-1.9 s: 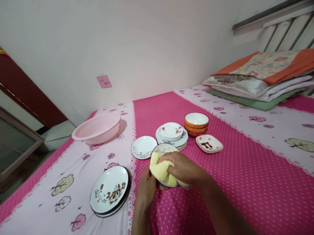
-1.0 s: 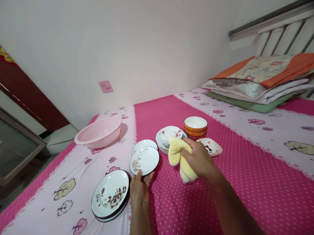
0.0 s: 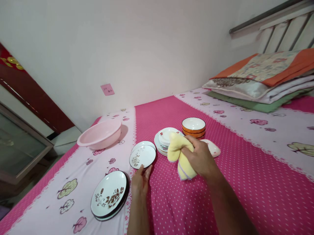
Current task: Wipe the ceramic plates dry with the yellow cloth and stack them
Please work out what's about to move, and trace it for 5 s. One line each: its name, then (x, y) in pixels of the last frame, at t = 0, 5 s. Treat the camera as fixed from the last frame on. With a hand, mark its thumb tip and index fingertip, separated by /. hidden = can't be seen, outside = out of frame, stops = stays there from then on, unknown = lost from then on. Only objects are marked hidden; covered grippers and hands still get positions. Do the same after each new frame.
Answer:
yellow cloth: (181, 155) (171, 209)
right hand: (184, 147)/(179, 144) (196, 224)/(194, 216)

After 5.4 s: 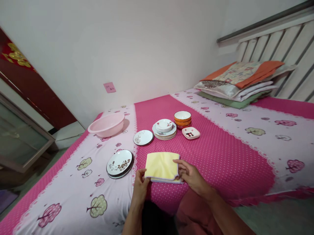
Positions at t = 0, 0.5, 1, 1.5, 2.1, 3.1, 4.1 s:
right hand: (180, 176)/(172, 163) (182, 183)/(168, 166) (182, 180)/(169, 166) (186, 177)/(174, 171) (184, 180)/(170, 166) (182, 178)/(179, 180) (180, 180)/(183, 181)

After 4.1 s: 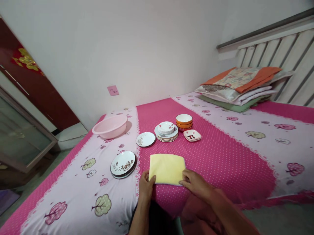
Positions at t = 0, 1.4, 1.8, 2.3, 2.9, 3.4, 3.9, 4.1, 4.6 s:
yellow cloth: (167, 169) (161, 155) (159, 155) (159, 153) (159, 153) (162, 144) (166, 135) (153, 138) (153, 137)
white plate with dark brown flowers: (123, 163) (123, 163) (123, 163) (121, 162) (138, 129) (146, 138) (142, 141) (144, 141) hidden
left hand: (156, 175)/(152, 170) (119, 169)/(112, 181) (118, 168)/(110, 182) (115, 165)/(106, 177) (134, 130)/(130, 127) (134, 138)/(138, 134) (131, 143)/(135, 137) (135, 141)/(140, 136) (144, 142)/(148, 136)
right hand: (182, 181)/(185, 182) (165, 151)/(164, 149) (161, 147)/(160, 148) stops

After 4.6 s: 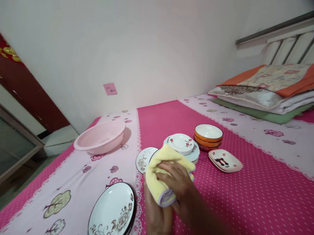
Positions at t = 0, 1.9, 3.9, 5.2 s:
yellow cloth: (167, 171) (184, 163) hidden (196, 202)
white plate with dark brown flowers: hidden (173, 178) (176, 182) (180, 212)
left hand: (150, 174)/(157, 162) (155, 173)/(167, 161) (171, 176)/(172, 170) (173, 183)/(180, 184)
right hand: (167, 189)/(155, 177) (178, 170)/(170, 163) unknown

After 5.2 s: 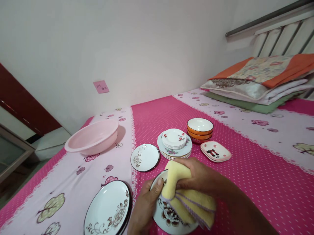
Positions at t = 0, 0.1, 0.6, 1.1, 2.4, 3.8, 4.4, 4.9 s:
yellow cloth: (186, 194) (183, 189) (157, 180) (182, 176) (189, 144) (189, 143) (188, 144) (178, 161)
white plate with dark brown flowers: (173, 204) (168, 197) (146, 169) (169, 184) (135, 165) (145, 159) (145, 156) (145, 156)
left hand: (164, 178)/(172, 178) (157, 173)/(164, 171) (135, 169)/(142, 167) (157, 175)/(160, 184) (131, 173)/(130, 179) (145, 172)/(144, 167) (146, 173)/(145, 168) (148, 165)/(150, 162)
right hand: (174, 188)/(169, 176) (172, 183)/(166, 168) (155, 167)/(151, 165) (177, 168)/(171, 163) (188, 141)/(185, 140) (190, 139)/(185, 138) (188, 140)/(184, 139) (178, 157)/(172, 152)

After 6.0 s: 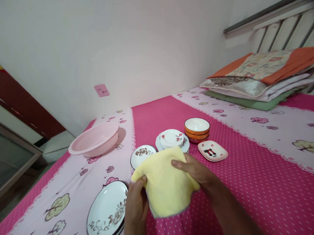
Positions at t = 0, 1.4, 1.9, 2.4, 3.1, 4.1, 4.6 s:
yellow cloth: (166, 181) (194, 159) (194, 159) (198, 144) (155, 173) (165, 162) (153, 188)
white plate with pale floral pattern: (108, 210) (108, 210) hidden hidden (145, 185) (159, 187) (150, 181)
left hand: (149, 175)/(149, 169) (98, 219)/(86, 228) unknown
right hand: (171, 159)/(163, 160) (192, 148)/(188, 146) (191, 148)/(187, 147) (204, 134)/(198, 130) (153, 200)/(148, 176) (172, 178)/(162, 176) (150, 204)/(144, 208)

